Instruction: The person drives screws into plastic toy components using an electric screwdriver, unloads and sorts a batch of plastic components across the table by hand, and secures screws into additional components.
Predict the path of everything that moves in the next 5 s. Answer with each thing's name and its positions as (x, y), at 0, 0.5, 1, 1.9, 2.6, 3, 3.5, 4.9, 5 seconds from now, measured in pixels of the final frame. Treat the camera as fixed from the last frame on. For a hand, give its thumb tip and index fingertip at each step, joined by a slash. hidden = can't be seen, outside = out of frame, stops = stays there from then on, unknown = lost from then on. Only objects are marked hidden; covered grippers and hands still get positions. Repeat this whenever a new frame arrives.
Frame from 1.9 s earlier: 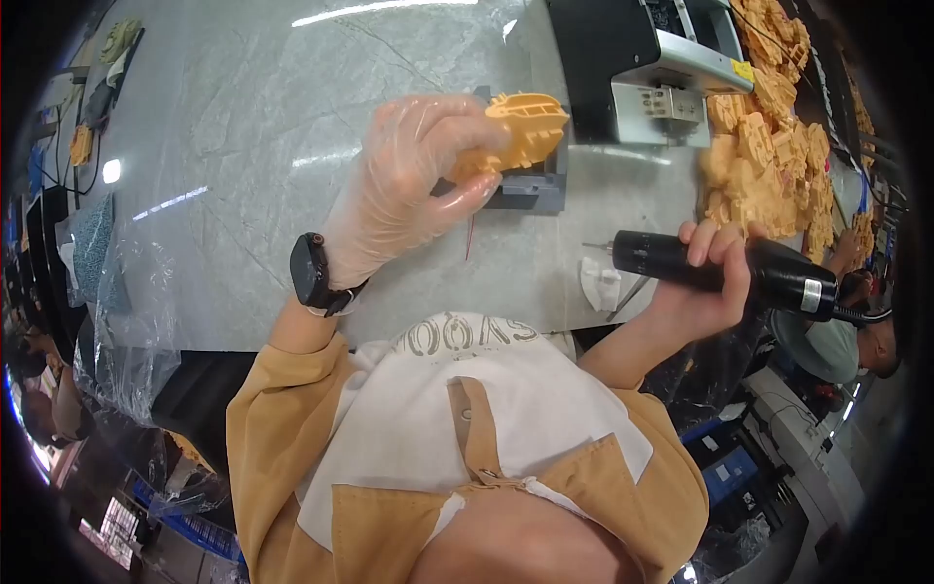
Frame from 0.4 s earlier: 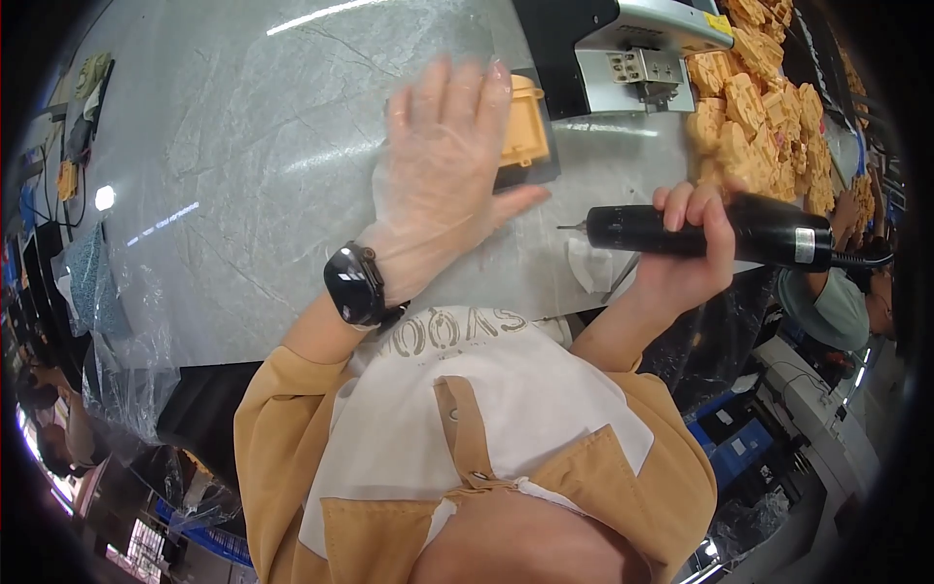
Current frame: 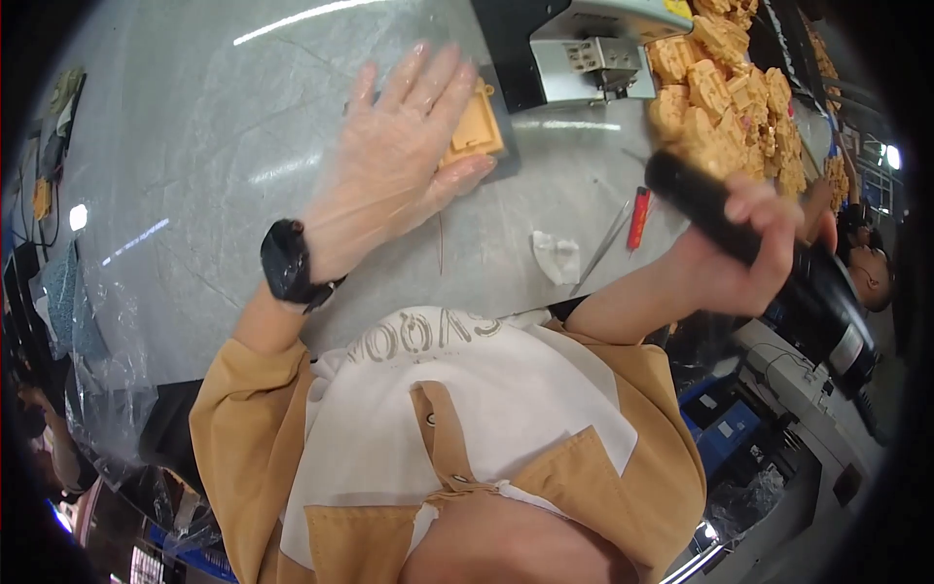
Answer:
black electric screwdriver: (759, 251) (761, 156) (662, 218) (567, 135) (688, 247) (564, 196) (561, 212) (555, 398) (561, 401)
orange plastic toy housing: (464, 123) (435, 128) (423, 129) (421, 129) (431, 131) (398, 136) stops
grey holding jig: (474, 152) (423, 144) (402, 153) (398, 147) (416, 152) (383, 156) stops
small metal screw: hidden hidden hidden hidden (489, 175) (357, 210) hidden (336, 244) (340, 241)
left hand: (474, 157)/(470, 74) (434, 182)/(381, 90) (381, 156)/(381, 105) (387, 153)/(385, 99) (391, 164)/(385, 105) (413, 227)/(377, 169) (394, 220)/(383, 214) (356, 225)/(405, 223) (356, 231)/(410, 219)
right hand: (784, 231)/(829, 207) (735, 107)/(784, 95) (640, 173)/(727, 92) (486, 100)/(593, 46) (698, 209)/(781, 144) (615, 187)/(692, 47) (602, 194)/(673, 64) (624, 558)/(711, 556) (626, 553)/(713, 549)

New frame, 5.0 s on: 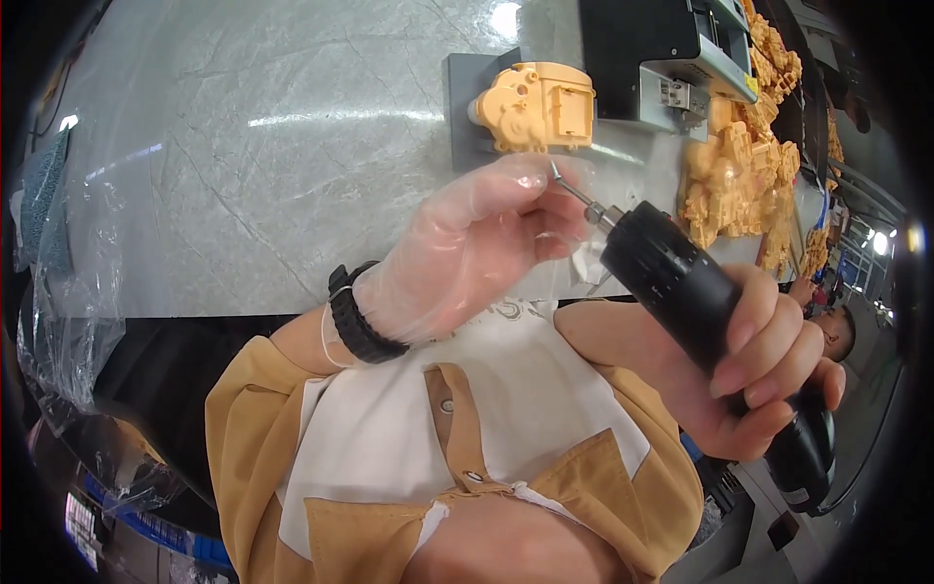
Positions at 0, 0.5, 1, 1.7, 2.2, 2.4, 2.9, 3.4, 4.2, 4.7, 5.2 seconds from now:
black electric screwdriver: (725, 336) (728, 210) (706, 159) (673, 157) (792, 260) (796, 203) (805, 194) (763, 128) (708, 76) (724, 90) (728, 99)
orange plastic toy housing: (536, 107) (539, 107) (533, 107) (531, 105) (543, 101) (546, 104) (540, 106) (524, 114) (517, 110) stops
grey holding jig: (504, 120) (504, 120) (497, 115) (493, 109) (533, 110) (533, 108) (526, 115) (499, 114) stops
left hand: (524, 169)/(575, 177) (500, 149)/(528, 79) (518, 168)/(524, 89) (497, 157)/(524, 86) (515, 157)/(531, 81) (517, 157)/(533, 81) (502, 163)/(528, 83) (490, 170)/(503, 89) (512, 163)/(483, 80) (503, 122)/(492, 72) (493, 114)/(496, 94)
right hand: (781, 430)/(829, 402) (734, 176)/(782, 129) (693, 114)/(738, 76) (608, 98)/(706, 88) (802, 228)/(815, 215) (793, 158)/(815, 171) (792, 161)/(823, 165) (762, 89)/(803, 59) (709, 36)/(730, 20) (736, 57)/(754, 34) (763, 70)/(770, 39)

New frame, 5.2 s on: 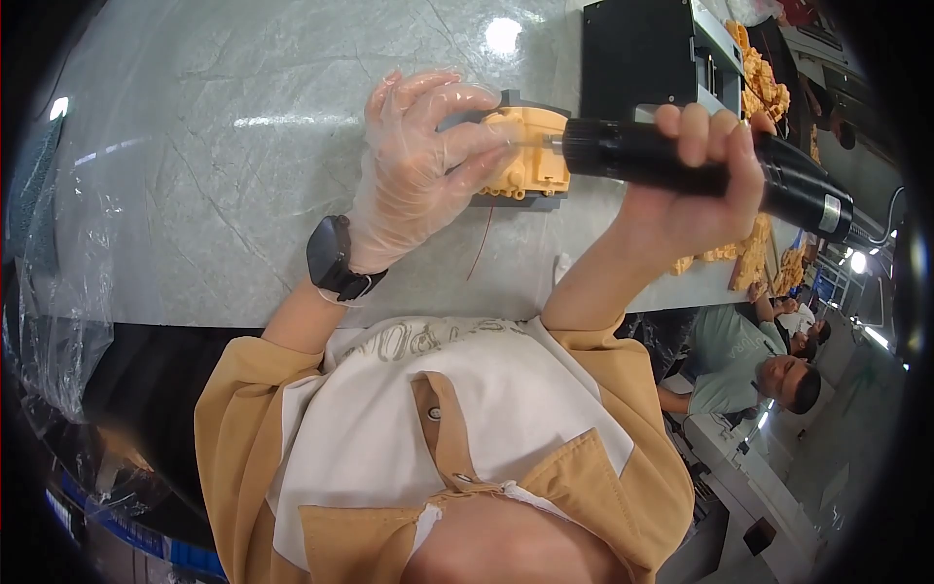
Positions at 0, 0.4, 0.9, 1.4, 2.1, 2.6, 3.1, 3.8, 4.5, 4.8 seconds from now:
black electric screwdriver: (712, 164) (708, 164) (710, 170) (715, 175) (720, 174) (723, 168) (705, 128) (666, 88) (742, 300) (739, 299)
orange plastic toy housing: (518, 152) (520, 152) (513, 154) (515, 155) (521, 153) (515, 153) (508, 151) (507, 143) (545, 161) (127, 340)
grey holding jig: (499, 153) (499, 153) (499, 153) (499, 153) (499, 153) (496, 155) (486, 154) (490, 148) (513, 166) (513, 166)
left hand: (496, 155)/(502, 139) (507, 160)/(519, 140) (500, 163)/(503, 145) (503, 161)/(503, 146) (520, 181)/(524, 136) (501, 159)/(489, 93) (476, 133)/(476, 99) (482, 130)/(484, 95) (552, 168)/(529, 92) (127, 405)/(78, 346)
right hand: (749, 144)/(762, 110) (732, 138)/(755, 103) (755, 159)/(781, 132) (763, 166)/(785, 137) (771, 176)/(790, 146) (705, 110)/(758, 93) (654, 66)/(722, 51) (619, 48)/(691, 9) (795, 368)/(809, 301) (753, 297)/(761, 260)

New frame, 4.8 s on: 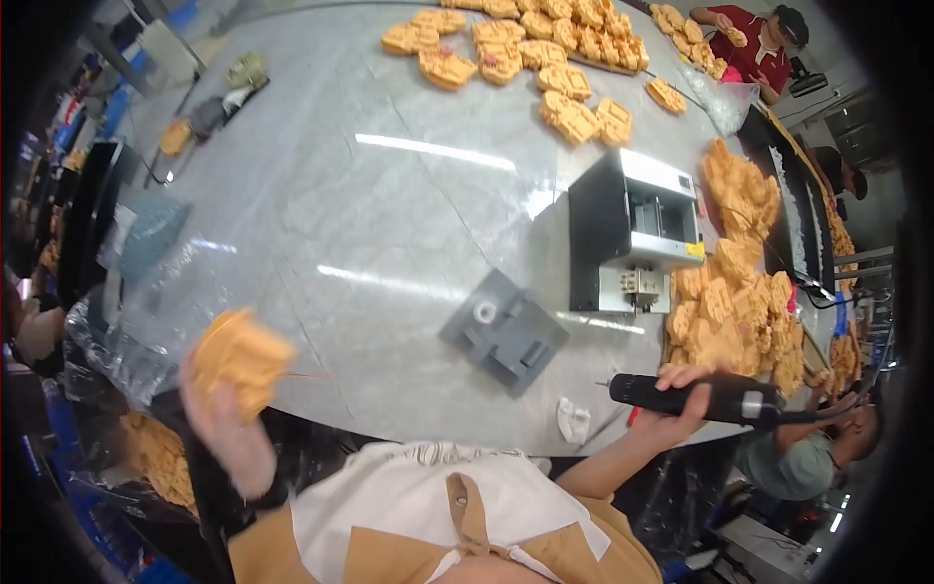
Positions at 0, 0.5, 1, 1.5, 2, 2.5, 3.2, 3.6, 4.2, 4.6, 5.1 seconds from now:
black electric screwdriver: (695, 397) (667, 359) (670, 354) (673, 307) (670, 317) (669, 291) (671, 297) (674, 307) (691, 328) (695, 331) (693, 345)
orange plastic toy housing: (241, 362) (143, 425) hidden hidden hidden hidden hidden hidden hidden hidden hidden
orange toy housing with pink gear: (447, 67) (447, 67) (447, 67) (447, 67) (447, 67) (447, 67) (394, 115) (383, 128) stops
orange toy housing with pink gear: (499, 60) (499, 60) (499, 60) (499, 60) (499, 60) (500, 71) (507, 110) stops
orange plastic toy housing: (499, 32) (499, 32) (499, 32) (499, 32) (499, 32) (483, 36) (454, 74) (454, 74) (454, 74) hidden hidden
orange plastic toy housing: hidden (523, 1) (523, 1) (523, 1) (518, 1) (498, 17) (453, 67) (453, 67) (453, 67) hidden hidden
orange plastic toy housing: hidden outside outside outside outside outside outside (419, 12) (546, 27) hidden hidden
orange plastic toy housing: (665, 95) (665, 95) (665, 95) (665, 95) (665, 95) (665, 95) (665, 95) (665, 95) (665, 95) (669, 101) (601, 113)
left hand: (226, 390)/(203, 349) (128, 433)/(107, 419) (480, 63)/(469, 5) (509, 11)/outside (499, 7)/outside (498, 13)/(489, 12) (478, 7)/(471, 6) (477, 25)/(461, 29) (681, 115)/(691, 96) (665, 110)/(677, 98) (617, 124)/(600, 111)
right hand: (703, 390)/(716, 357) (648, 341)/(675, 325) (650, 338)/(679, 325) (652, 311)/(675, 292) (655, 307)/(673, 302) (660, 304)/(678, 281) (656, 304)/(671, 285) (655, 316)/(675, 292) (673, 332)/(685, 315) (682, 334)/(689, 315) (680, 348)/(687, 327)

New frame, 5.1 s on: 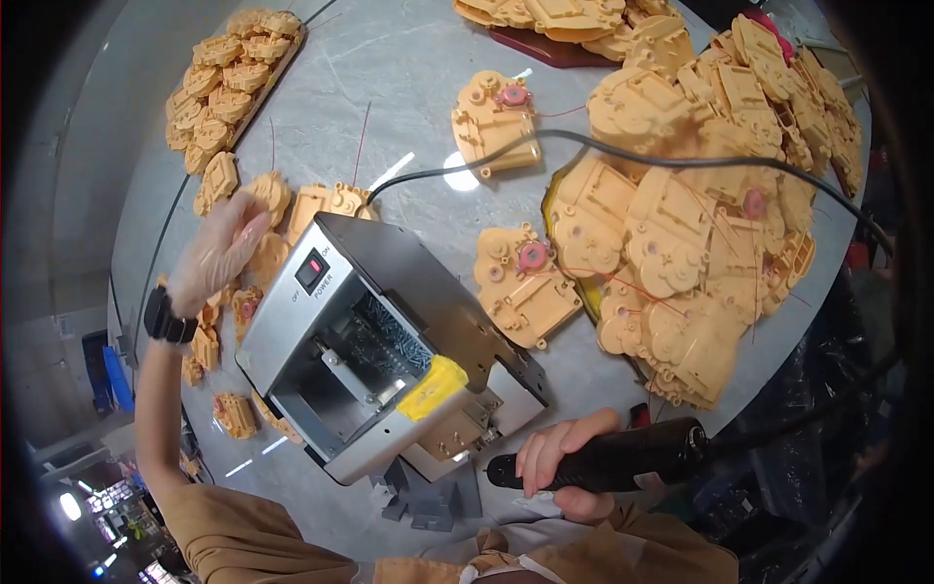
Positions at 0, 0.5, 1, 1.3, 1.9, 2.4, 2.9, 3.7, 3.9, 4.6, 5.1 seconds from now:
black electric screwdriver: (601, 460) (602, 456) (603, 450) (608, 450) (620, 441) (608, 464) (629, 481) (653, 481) (665, 478) (645, 480) (644, 469)
orange tin tray with gold rim: (664, 263) (664, 263) (664, 263) (664, 263) (664, 263) (664, 263) (664, 263) (677, 257) (664, 249) (584, 229) (581, 230)
heap of orange toy housings: (679, 241) (679, 241) (679, 241) (679, 241) (679, 241) (679, 241) (679, 241) (698, 253) (683, 242) (601, 225) (594, 222)
orange toy housing with pink gear: (496, 123) (518, 134) hidden hidden hidden hidden hidden hidden hidden hidden hidden
orange toy housing with pink gear: (525, 283) (525, 283) (525, 283) (525, 283) (410, 198) (283, 245) hidden hidden hidden hidden hidden
black power cord: (598, 145) (598, 145) (598, 145) (598, 145) (598, 145) (598, 145) (598, 145) (598, 145) outside outside outside
left hand: (265, 214)/(252, 214) (517, 183)/(536, 141) (275, 307)/(282, 275) (348, 241)/(406, 144) (446, 228)/(427, 205) (290, 180)/(314, 161) (186, 359)/(187, 330) (600, 153)/(573, 155) (561, 158)/(535, 158) (459, 165)/(415, 166) (468, 164)/(463, 160)
right hand: (557, 499)/(570, 443) (556, 487)/(576, 430) (550, 480)/(568, 423) (556, 480)/(575, 423) (557, 479)/(579, 425) (557, 490)/(579, 438) (568, 512)/(594, 459) (596, 523)/(612, 462) (604, 519)/(623, 456) (594, 507)/(620, 453) (591, 498)/(620, 441)

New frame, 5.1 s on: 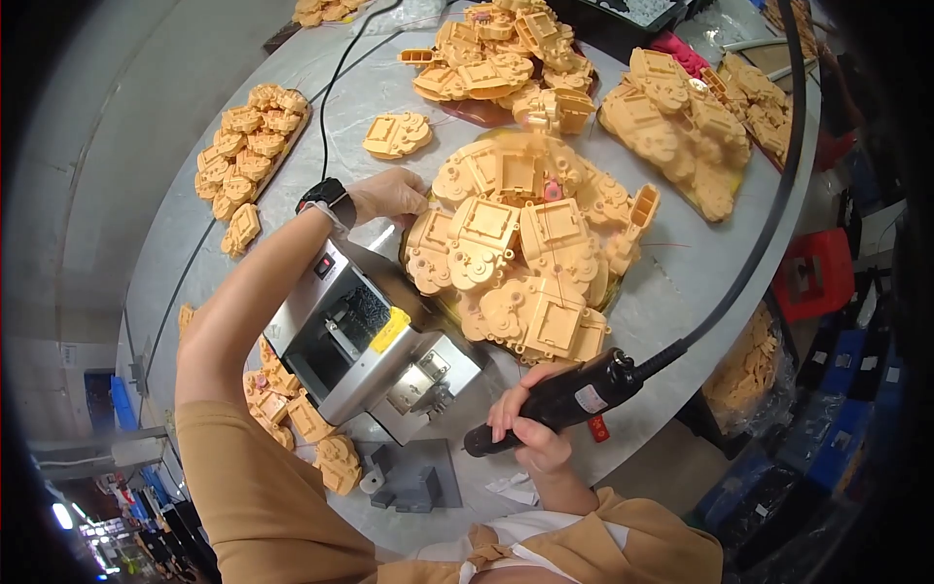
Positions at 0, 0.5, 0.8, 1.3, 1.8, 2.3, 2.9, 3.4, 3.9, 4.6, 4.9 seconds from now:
black electric screwdriver: (555, 401) (557, 401) (558, 403) (561, 406) (560, 418) (601, 444) (596, 511) (584, 545) (589, 532) (579, 523) (618, 540)
orange tin tray with gold rim: (508, 248) (478, 216) (453, 187) (351, 127) (273, 88) (712, 315) (692, 335) (613, 285) (479, 269) (330, 398) (643, 137)
heap of orange toy housings: (517, 241) (486, 212) (462, 185) (414, 155) (514, 287) stops
black power cord: (336, 70) (309, 81) (269, 107) (210, 47) (149, 78) (278, 84) hidden hidden hidden hidden hidden
left hand: (427, 211)/(424, 208) (401, 178)/(412, 172) (361, 149)/(375, 142) (270, 99)/(287, 82) (189, 64)/(196, 40) (711, 229)/(737, 216) (701, 246)/(701, 239) (565, 199)/(631, 218) (370, 204)/(438, 190) (237, 138)/(272, 77) (374, 4)/(381, 7)

